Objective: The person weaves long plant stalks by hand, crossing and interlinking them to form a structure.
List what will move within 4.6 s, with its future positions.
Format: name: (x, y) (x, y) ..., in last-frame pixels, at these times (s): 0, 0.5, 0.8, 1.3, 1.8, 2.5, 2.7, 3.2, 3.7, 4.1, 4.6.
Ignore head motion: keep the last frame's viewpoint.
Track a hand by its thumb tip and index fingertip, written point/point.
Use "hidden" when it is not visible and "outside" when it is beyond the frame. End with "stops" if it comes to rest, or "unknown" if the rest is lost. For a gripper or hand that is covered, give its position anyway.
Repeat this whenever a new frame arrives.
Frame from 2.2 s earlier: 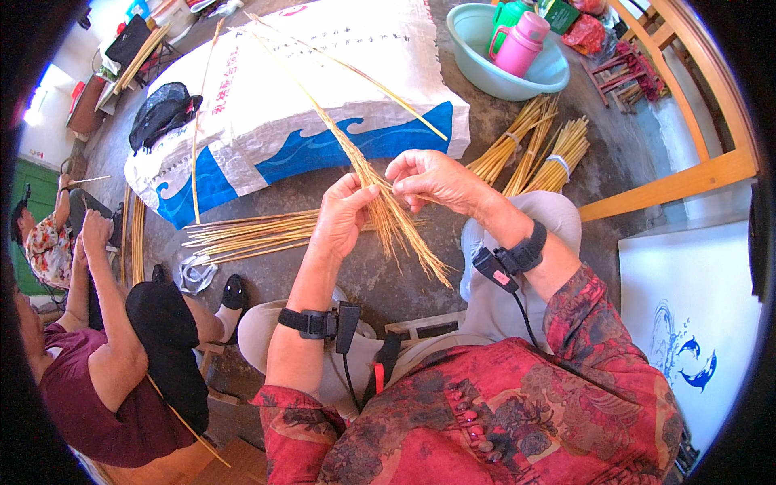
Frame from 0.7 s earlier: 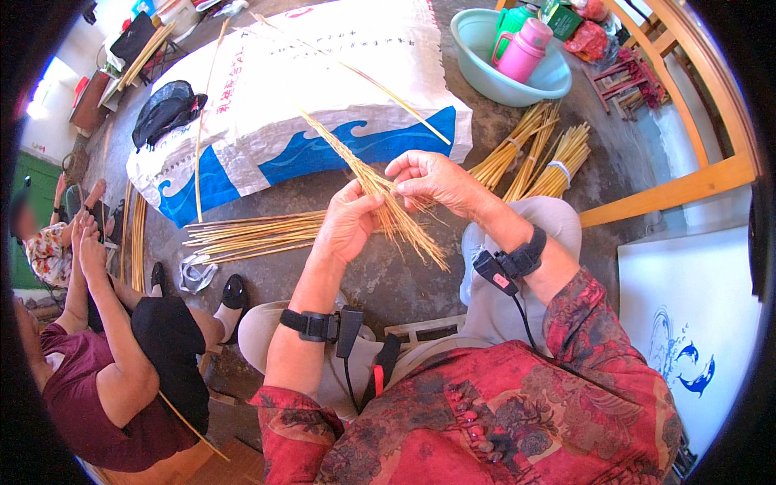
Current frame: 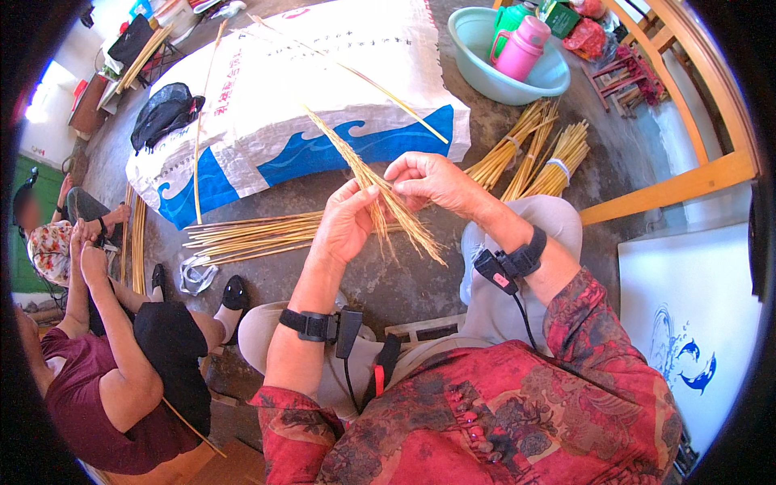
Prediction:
long straw stalk with a bushy tassel: (336, 141) (332, 141) (322, 140) (322, 139) (321, 138) (323, 132) (330, 130) (337, 131) (337, 137) (338, 135) (340, 131)
left hand: (373, 189)/(380, 178) (369, 186)/(369, 179) (365, 179)/(366, 174) (366, 177)/(366, 172) (361, 179)/(362, 174) (373, 182)/(371, 178) (376, 183)/(372, 177) (375, 189)/(373, 179) (372, 185)/(372, 177) stops
right hand: (396, 186)/(390, 180) (402, 182)/(400, 175) (407, 196)/(404, 189) (410, 189)/(404, 182) (411, 185)/(406, 180) (389, 193)/(387, 185) (388, 190)/(385, 184) (389, 190)/(386, 185) (389, 186)/(387, 181) stops

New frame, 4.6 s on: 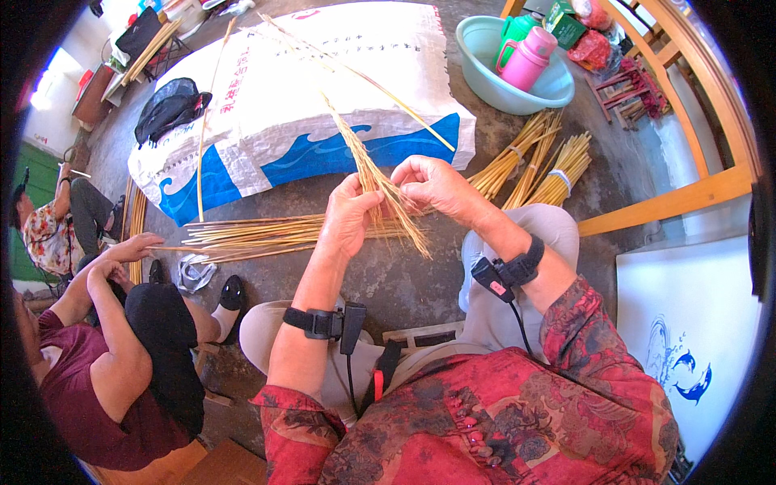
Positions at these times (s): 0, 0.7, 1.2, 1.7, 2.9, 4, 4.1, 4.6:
left hand: (383, 192)/(382, 178) (385, 191)/(387, 180) (389, 195)/(389, 182) (389, 194)/(389, 183) (385, 192)/(393, 189) (390, 199)/(394, 198) (390, 200)/(394, 198) (393, 208)/(398, 202)

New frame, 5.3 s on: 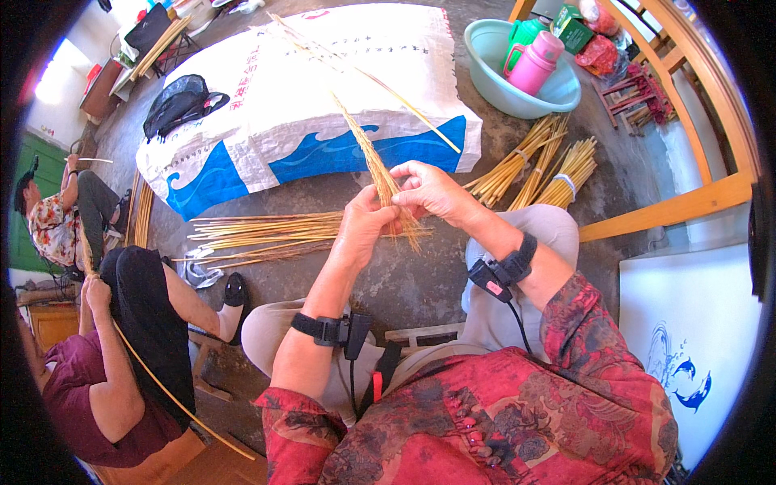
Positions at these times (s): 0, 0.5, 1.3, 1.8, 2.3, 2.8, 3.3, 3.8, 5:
long straw stalk with a bushy tassel: (356, 130) (356, 130) (355, 133) (354, 136) (355, 135) (358, 132) (361, 131) (369, 121) (335, 133)
left hand: (397, 206)/(396, 188) (395, 205)/(397, 186) (391, 203)/(394, 187) (395, 195)/(399, 191) (391, 186)/(393, 185) (394, 184)/(395, 184) (399, 187)/(401, 185) (400, 190)/(402, 188) (385, 171)/(385, 170)
right hand: (394, 196)/(391, 178) (400, 193)/(394, 177) (402, 197)/(395, 183) (403, 205)/(394, 186) (421, 198)/(412, 186) (422, 201)/(414, 188) (422, 208)/(413, 190) (421, 214)/(411, 199) (404, 203)/(402, 193)

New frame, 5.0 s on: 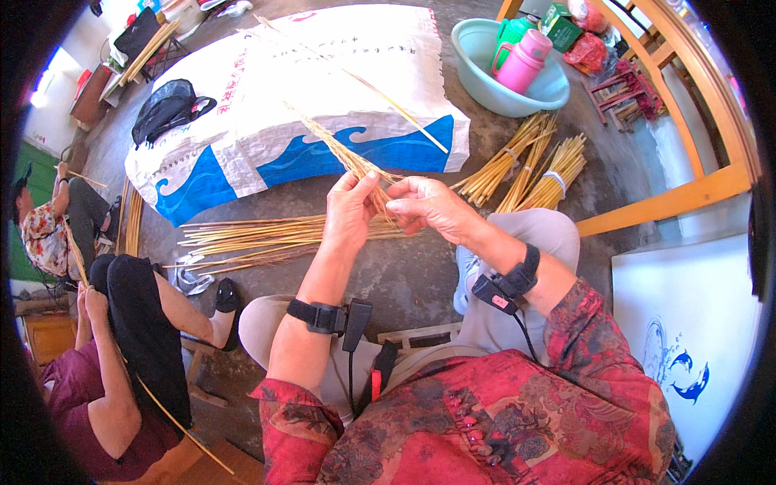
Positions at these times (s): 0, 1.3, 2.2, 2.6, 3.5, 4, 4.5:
left hand: (373, 172)/(373, 171) (365, 172)/(367, 171) (363, 188)/(366, 184) (377, 197)/(378, 191) (379, 207)/(381, 191) stops

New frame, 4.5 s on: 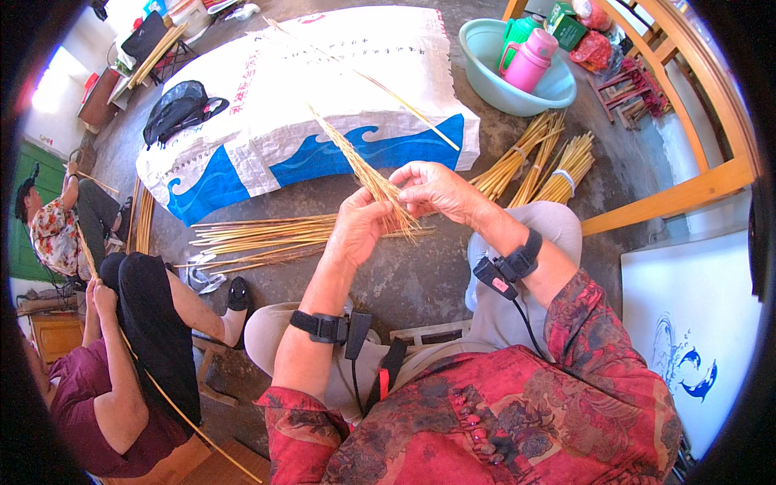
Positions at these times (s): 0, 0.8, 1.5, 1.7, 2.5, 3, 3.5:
long straw stalk with a bushy tassel: (336, 137) (335, 136) (335, 129) (336, 133) (279, 117) (444, 171) (333, 61)
left hand: (390, 203)/(393, 187) (390, 199)/(393, 186) (385, 197)/(391, 189) (374, 185)/(389, 185) (307, 199)/(325, 197) (334, 280)/(345, 287) (199, 245)/(208, 239)
right hand: (399, 195)/(392, 186) (402, 193)/(394, 184) (409, 203)/(401, 196) (410, 210)/(404, 204) (414, 181)/(411, 169) (473, 118)/(477, 88) (496, 115)/(490, 106)

